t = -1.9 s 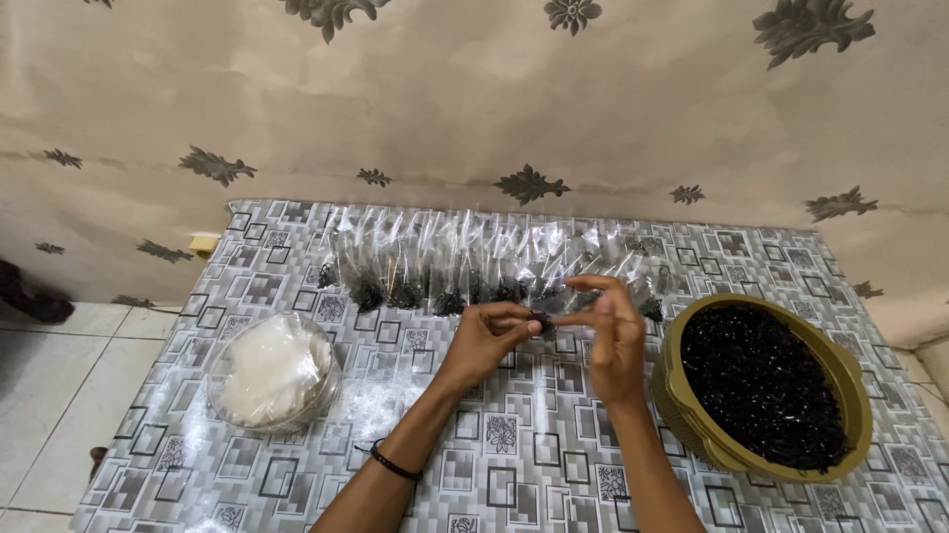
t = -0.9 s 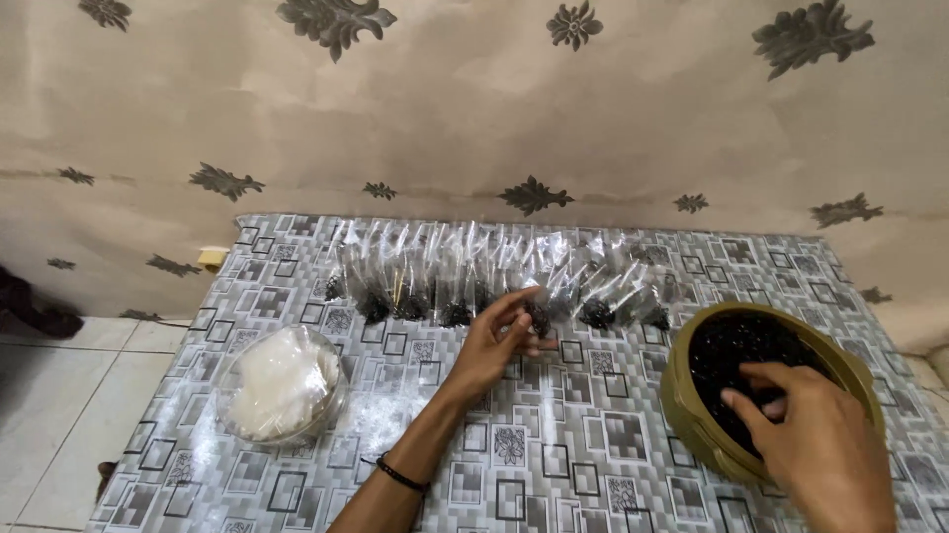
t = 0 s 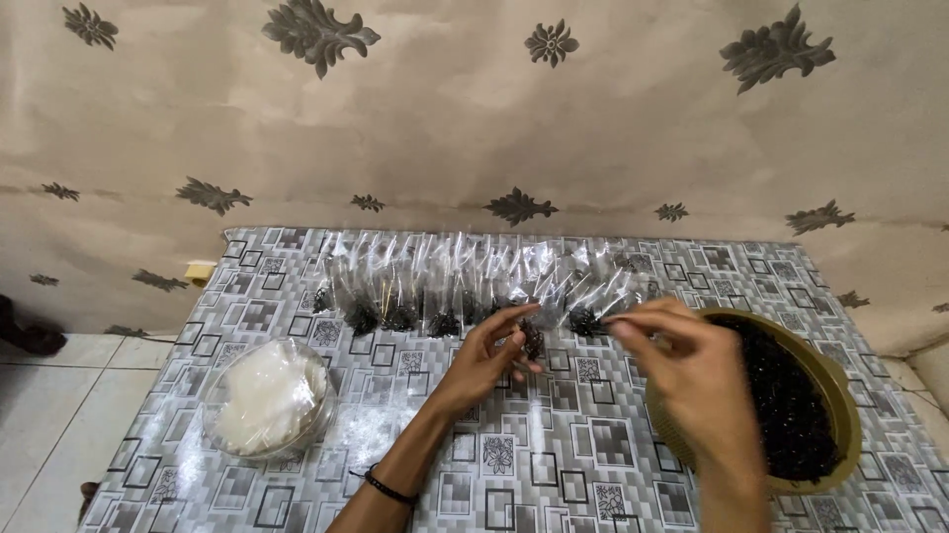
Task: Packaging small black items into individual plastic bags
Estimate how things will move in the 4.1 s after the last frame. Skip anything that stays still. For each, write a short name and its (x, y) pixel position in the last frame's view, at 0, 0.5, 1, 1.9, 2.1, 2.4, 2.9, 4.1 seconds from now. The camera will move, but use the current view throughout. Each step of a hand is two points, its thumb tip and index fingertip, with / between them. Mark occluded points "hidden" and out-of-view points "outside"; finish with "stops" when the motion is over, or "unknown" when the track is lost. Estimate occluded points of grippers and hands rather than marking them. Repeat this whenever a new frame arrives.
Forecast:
right hand: (620, 337)/(618, 323) (565, 338)/(561, 324) (578, 324)/(567, 309) (589, 374)/(583, 339) (588, 377)/(576, 360) (576, 370)/(563, 374) (575, 368)/(585, 352) (576, 332)/(571, 326)

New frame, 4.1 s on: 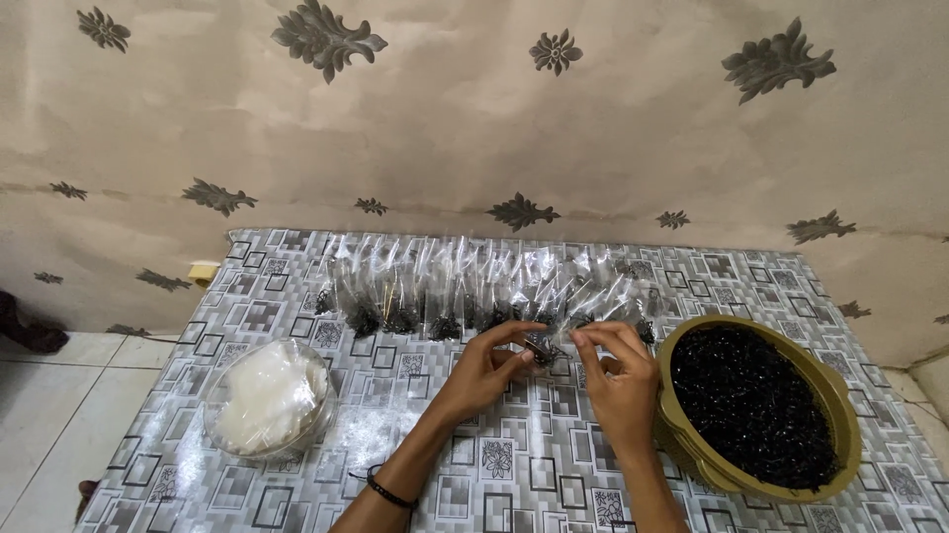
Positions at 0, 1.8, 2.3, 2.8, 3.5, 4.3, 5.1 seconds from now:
clear plastic bag with black items: (552, 343) (562, 346) (563, 344) (555, 346) (536, 338) (508, 316) (535, 340)
right hand: (576, 338)/(571, 332) (555, 343)/(557, 337) (556, 338)/(554, 347) (560, 332)/(552, 346) (572, 339)/(547, 352) (584, 385)/(584, 370) (569, 350)/(568, 335)

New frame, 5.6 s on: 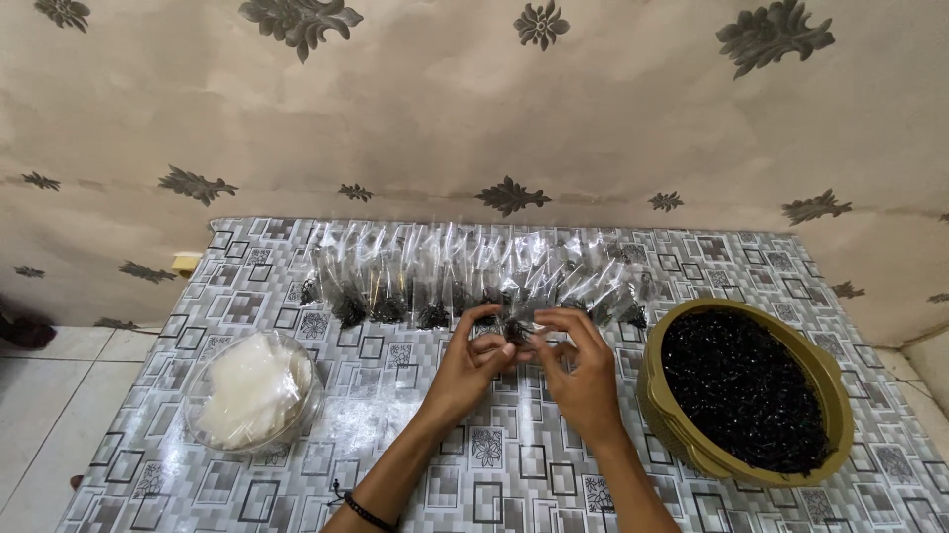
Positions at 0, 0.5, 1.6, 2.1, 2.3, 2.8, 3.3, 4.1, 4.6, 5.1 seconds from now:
clear plastic bag with black items: (517, 323) (505, 308) (492, 292) (492, 292) (492, 292) (492, 292) hidden hidden hidden hidden
small clear plastic bag: hidden hidden hidden (260, 365) (251, 363) (402, 320) (529, 315) (511, 311) (525, 322) (528, 333)
left hand: (509, 348)/(499, 307) (492, 331)/(492, 328) (494, 335)/(493, 319) (269, 407)/(260, 367) (271, 407)/(260, 377) (407, 345)/(414, 318) (528, 338)/(505, 286) (493, 314)/(497, 302) (521, 336)/(520, 303) (530, 347)/(530, 313)
right hand: (533, 338)/(532, 325) (526, 331)/(546, 288) (563, 335)/(583, 325) (559, 326)/(573, 339) (561, 324)/(571, 337) (542, 341)/(531, 317) (556, 321)/(545, 308) (532, 327)/(530, 319) (544, 326)/(537, 322) (532, 331)/(529, 351)

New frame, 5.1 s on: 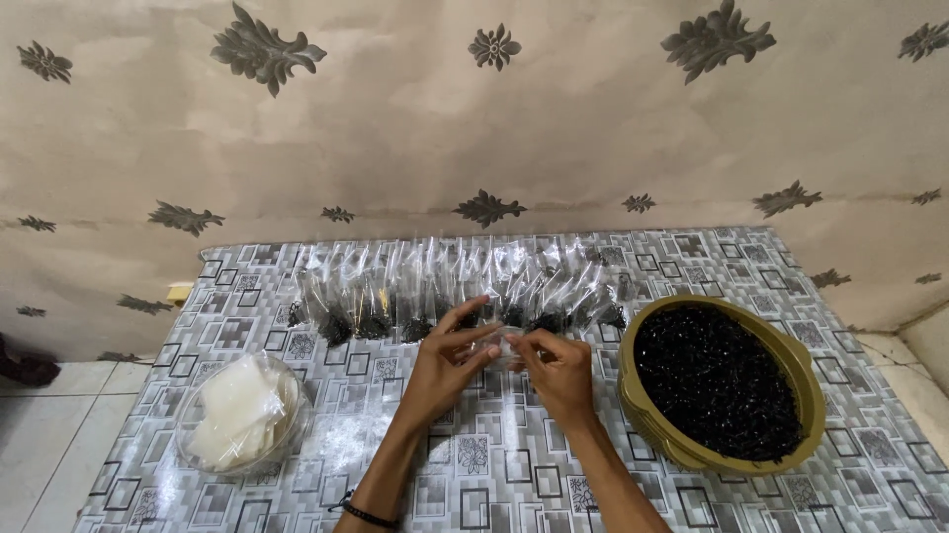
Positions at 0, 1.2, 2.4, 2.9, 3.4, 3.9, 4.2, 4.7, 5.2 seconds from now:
small clear plastic bag: (503, 338) (504, 328) (498, 320) (493, 318) (502, 323) (495, 322) (498, 323) (491, 332) (495, 325)
pinch of small black items: hidden hidden hidden hidden (671, 327) (510, 320) (505, 321) hidden hidden
left hand: (504, 351)/(503, 318) (485, 339)/(483, 311) (476, 324)/(485, 319) (485, 327)/(494, 316) (495, 332)/(506, 323) (492, 329)/(501, 318) (492, 329)/(500, 320) (485, 326)/(501, 326) (485, 324)/(493, 316)
right hand: (507, 335)/(506, 355) (497, 349)/(485, 321) (529, 360)/(522, 330) (701, 400)/(701, 386) (684, 348)/(687, 324) (521, 333)/(515, 320) (520, 340)/(508, 317) (503, 337)/(505, 337) (518, 305)/(500, 338)

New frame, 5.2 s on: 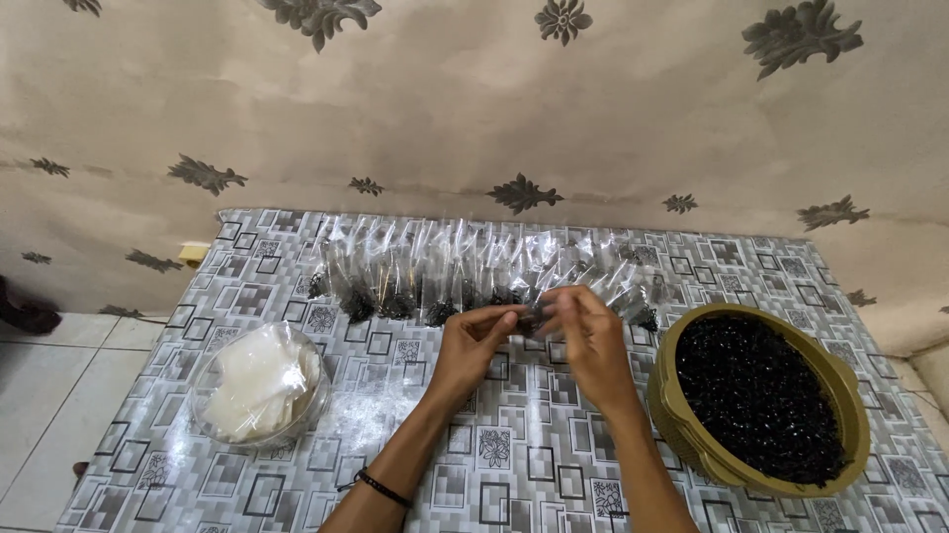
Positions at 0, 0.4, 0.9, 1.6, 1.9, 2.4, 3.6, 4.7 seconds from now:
small clear plastic bag: (532, 317) (532, 314) (516, 312) (510, 323) (511, 324) (523, 329) (523, 312) (520, 305)
left hand: (521, 315)/(529, 307) (512, 309)/(522, 305) (494, 303)/(511, 303) (497, 310)/(511, 317) (497, 310)/(515, 315) (499, 314)/(515, 314) (498, 313)/(508, 300) (506, 314)/(501, 284)
right hand: (562, 299)/(537, 330) (564, 299)/(533, 319) (601, 305)/(579, 290) (764, 383)/(763, 365) (722, 354)/(729, 331) (545, 342)/(534, 325) (552, 297)/(538, 312) (579, 291)/(542, 287)

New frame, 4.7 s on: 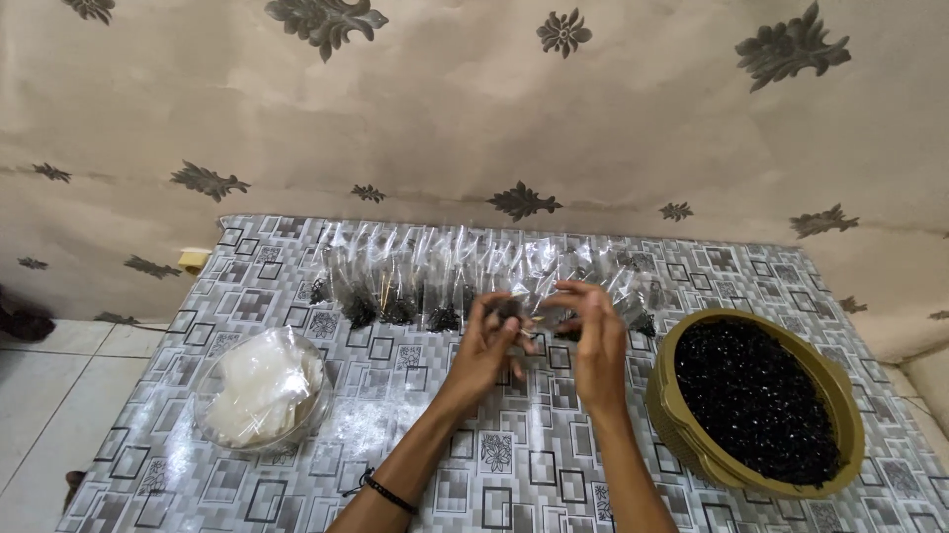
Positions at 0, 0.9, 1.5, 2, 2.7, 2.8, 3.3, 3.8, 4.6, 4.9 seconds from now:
small clear plastic bag: (525, 311) (505, 298) (519, 312) (526, 313) (528, 310) (515, 313) stops
left hand: (511, 320)/(506, 291) (499, 308)/(497, 285) (506, 315)/(512, 292) (509, 317)/(523, 309) stops
right hand: (584, 297)/(546, 293) (718, 365)/(720, 359) (538, 322)/(534, 315) (558, 312)/(524, 308) (573, 317)/(546, 318) (613, 321)/(597, 311) (748, 388)/(751, 372) (621, 313)/(620, 308) (559, 314)/(543, 313) (538, 316)/(523, 321)

